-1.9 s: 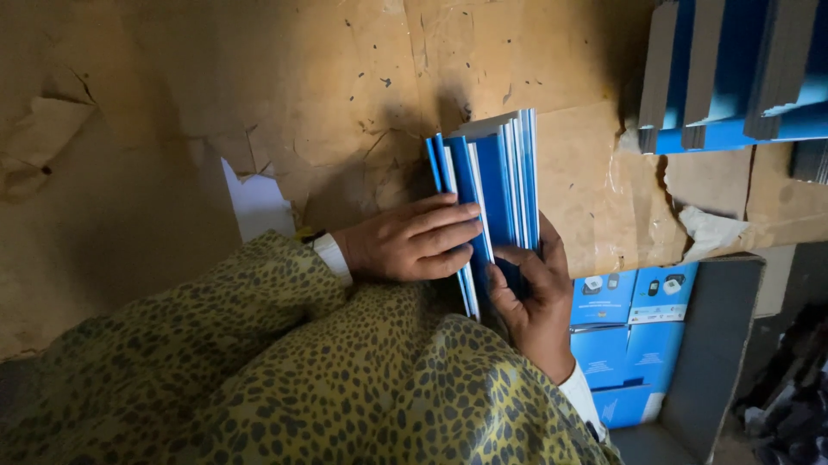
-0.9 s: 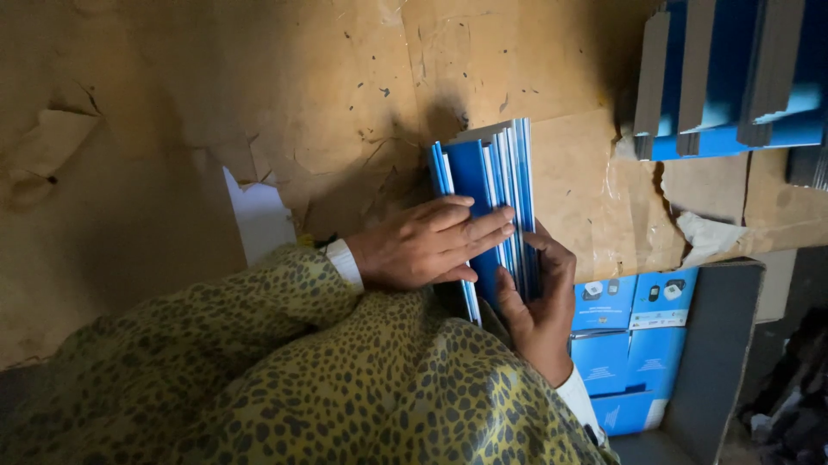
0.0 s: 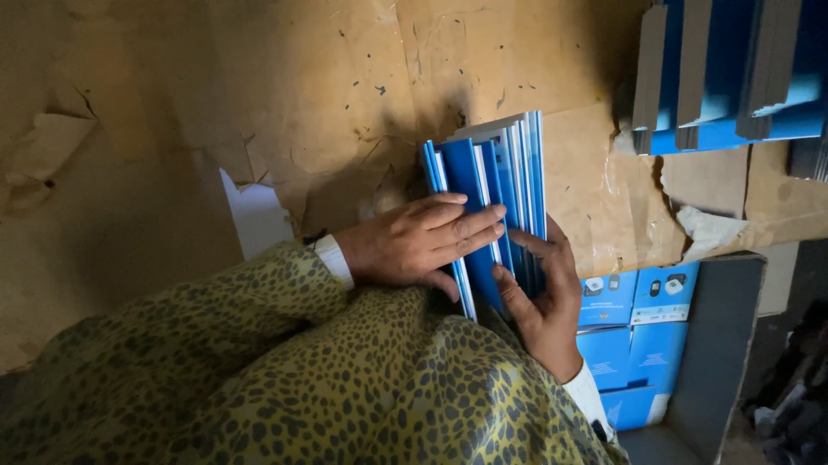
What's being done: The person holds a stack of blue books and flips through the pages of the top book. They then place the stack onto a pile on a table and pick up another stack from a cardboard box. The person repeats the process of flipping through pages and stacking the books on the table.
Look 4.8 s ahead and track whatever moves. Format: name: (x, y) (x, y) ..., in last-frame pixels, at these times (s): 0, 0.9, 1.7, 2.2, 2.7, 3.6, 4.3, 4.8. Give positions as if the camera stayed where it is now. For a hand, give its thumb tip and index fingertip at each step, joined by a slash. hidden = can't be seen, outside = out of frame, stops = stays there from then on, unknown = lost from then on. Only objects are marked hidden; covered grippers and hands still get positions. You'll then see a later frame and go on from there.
first stack of blue booklets: (492, 209) (485, 211) (487, 211) (444, 225) (447, 225) (463, 226) (458, 227) (447, 229)
single blue booklet: hidden hidden hidden (500, 226) (595, 229) (562, 213) stops
left hand: (463, 304)/(505, 227) (460, 302)/(498, 231) (462, 299)/(497, 234) (456, 289)/(470, 238) (440, 294)/(468, 236) (451, 296)/(499, 230) (446, 295)/(495, 229) (434, 298)/(481, 234)
right hand: (498, 265)/(513, 235) (513, 261)/(502, 235) (494, 268)/(499, 244) (522, 291)/(524, 290) (555, 251)/(557, 253) (569, 258)/(558, 252) (560, 287)/(546, 271) (494, 269)/(506, 265)

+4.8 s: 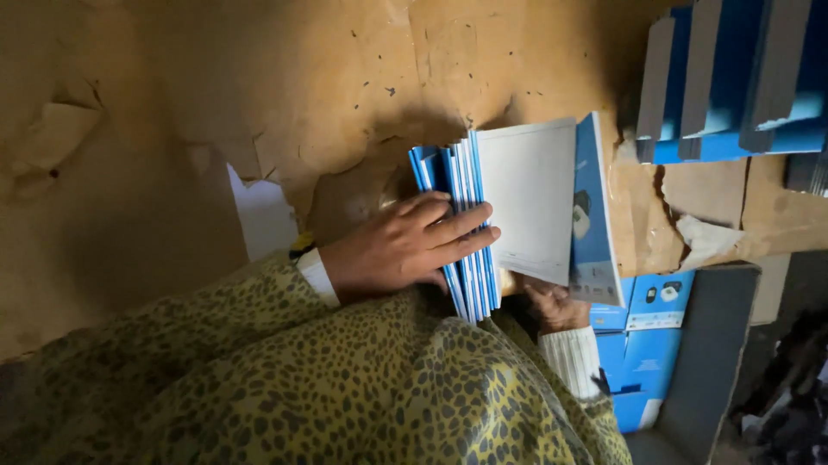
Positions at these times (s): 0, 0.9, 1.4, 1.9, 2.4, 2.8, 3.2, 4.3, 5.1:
left hand: (445, 295)/(495, 232) (459, 259)/(500, 239) (469, 249)/(499, 232) (469, 258)/(495, 235) (464, 268)/(494, 232) (466, 254)/(497, 235) (461, 273)/(487, 235) (458, 285)/(494, 233) (453, 277)/(464, 256)
right hand: (497, 268)/(508, 264) (587, 236)/(607, 217) (493, 263)/(494, 246) (494, 266)/(494, 235) (506, 264)/(502, 238) (511, 265)/(504, 232) (490, 269)/(493, 233) (494, 276)/(491, 255) (477, 279)/(483, 253)

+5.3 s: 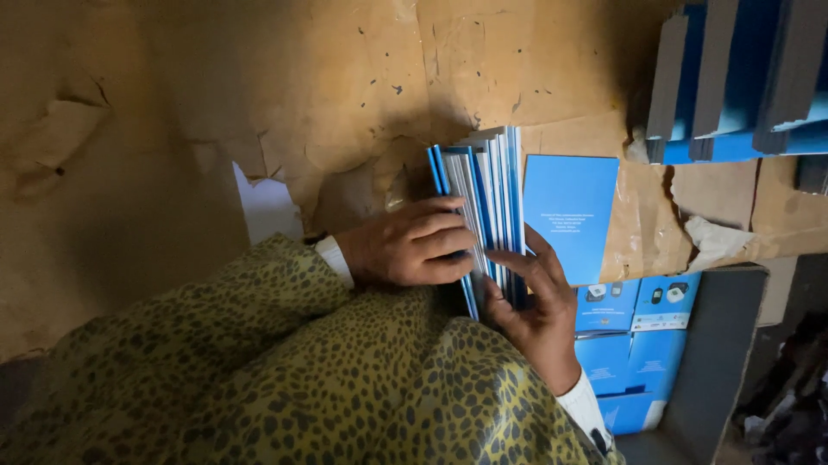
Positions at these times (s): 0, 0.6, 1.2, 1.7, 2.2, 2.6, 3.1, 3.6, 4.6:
first stack of blue booklets: (484, 220) (491, 220) (607, 262) (604, 250) (589, 220) outside outside outside outside
thin bunch of blue booklets: hidden hidden (475, 210) (468, 188) stops
left hand: (468, 273)/(473, 262) (472, 260)/(475, 254) (504, 262)/(512, 219) (590, 278)/(589, 225) (592, 255)/(575, 194) outside outside outside (508, 227)/(495, 210)
right hand: (489, 277)/(492, 255) (494, 275)/(493, 244) (665, 317)/(698, 291) (719, 332)/(714, 261) (580, 249)/(609, 228) outside outside outside outside

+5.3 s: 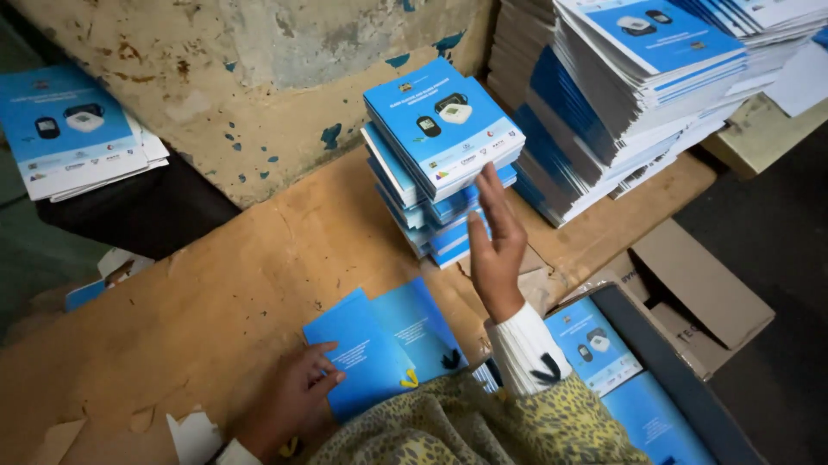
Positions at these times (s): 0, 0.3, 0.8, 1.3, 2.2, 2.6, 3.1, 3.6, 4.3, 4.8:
single blue booklet: (418, 329) (418, 329) (418, 329) (418, 329) (415, 317) (397, 333) hidden hidden hidden hidden
thin bunch of blue booklets: (358, 354) (358, 354) (358, 354) (358, 354) (360, 350) (354, 332) (371, 351) (466, 386) (461, 386) (450, 397)
left hand: (341, 373)/(338, 346) (344, 380)/(344, 367) (337, 397)/(330, 408) (323, 416)/(324, 381) (342, 377)/(334, 376) (355, 350)/(329, 335) (398, 354)/(375, 337) (481, 381)/(477, 350) (476, 379)/(469, 358) (466, 390)/(457, 368)
right hand: (470, 212)/(480, 176) (464, 216)/(469, 182) (407, 268)/(386, 263) (407, 297)/(385, 281) (415, 339)/(437, 305) (399, 353)/(404, 326) (420, 354)/(427, 347) outside outside outside

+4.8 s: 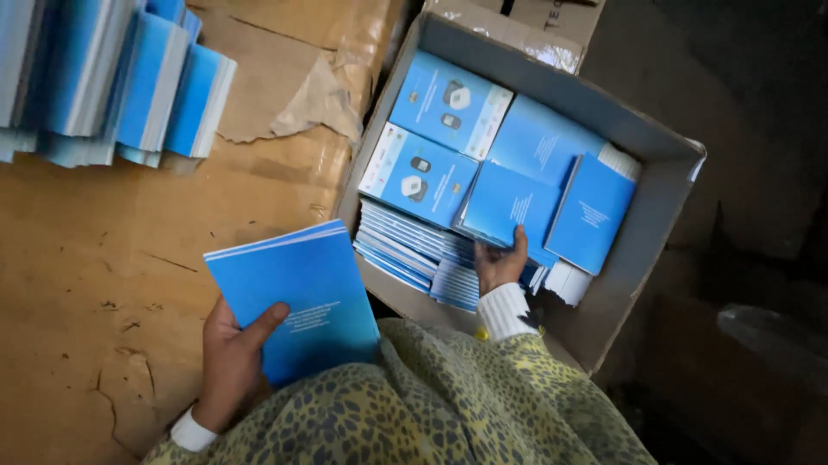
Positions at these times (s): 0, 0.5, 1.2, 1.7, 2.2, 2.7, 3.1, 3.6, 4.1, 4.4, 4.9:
thin bunch of blue booklets: (295, 304) (227, 348) (225, 351) hidden hidden hidden hidden hidden hidden hidden hidden
second stack of blue booklets: (510, 211) (501, 248) (332, 309) (206, 384) (104, 337) (200, 338) (120, 369) (100, 364) (131, 358) (128, 361) (123, 358)
left hand: (281, 304)/(267, 280) (202, 352)/(193, 328) (153, 356)/(171, 323) (126, 454)/(163, 410) outside (164, 404)/(102, 361) (32, 394)/(120, 334) (102, 426)/(10, 412) (93, 384)/(44, 373) stops
right hand: (520, 228)/(509, 234) (510, 269)/(499, 272) (365, 364)/(364, 365) (171, 446)/(185, 369) (156, 371)/(124, 308) (179, 378)/(164, 285) outside (102, 425)/(16, 323) (122, 373)/(120, 349) (133, 361)/(120, 343) (124, 379)/(110, 347)

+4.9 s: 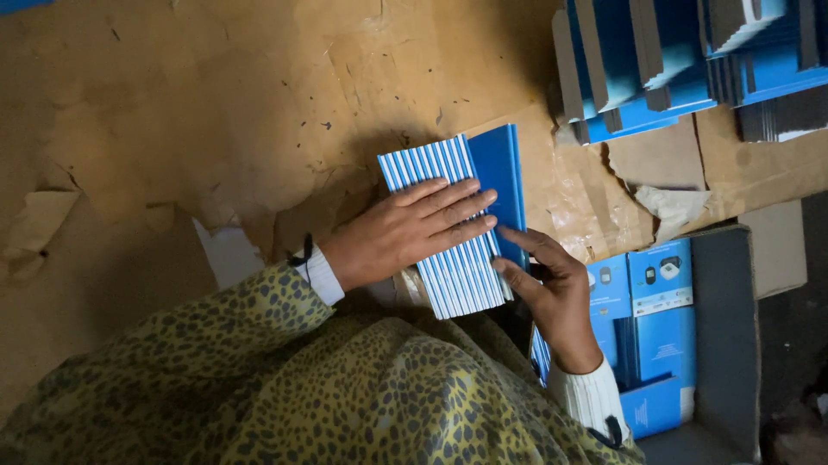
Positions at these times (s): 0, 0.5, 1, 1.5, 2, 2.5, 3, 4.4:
second stack of blue booklets: (453, 223) (452, 223) (451, 224) (449, 222) (449, 223) (448, 223) (437, 247) (426, 239)
small stack of blue booklets: hidden hidden hidden hidden hidden hidden (822, 215) outside
left hand: (445, 227)/(495, 218) (443, 226)/(497, 219) (442, 224)/(496, 219) (442, 222)/(497, 219) (440, 223)/(497, 222) (448, 248)/(475, 238) (428, 243)/(481, 244) (445, 247)/(479, 235)
right hand: (494, 263)/(502, 229) (489, 265)/(494, 231) (502, 256)/(492, 240) (496, 261)/(499, 248) (484, 262)/(486, 250) (490, 218)/(513, 191) outside (641, 171)/(736, 146)

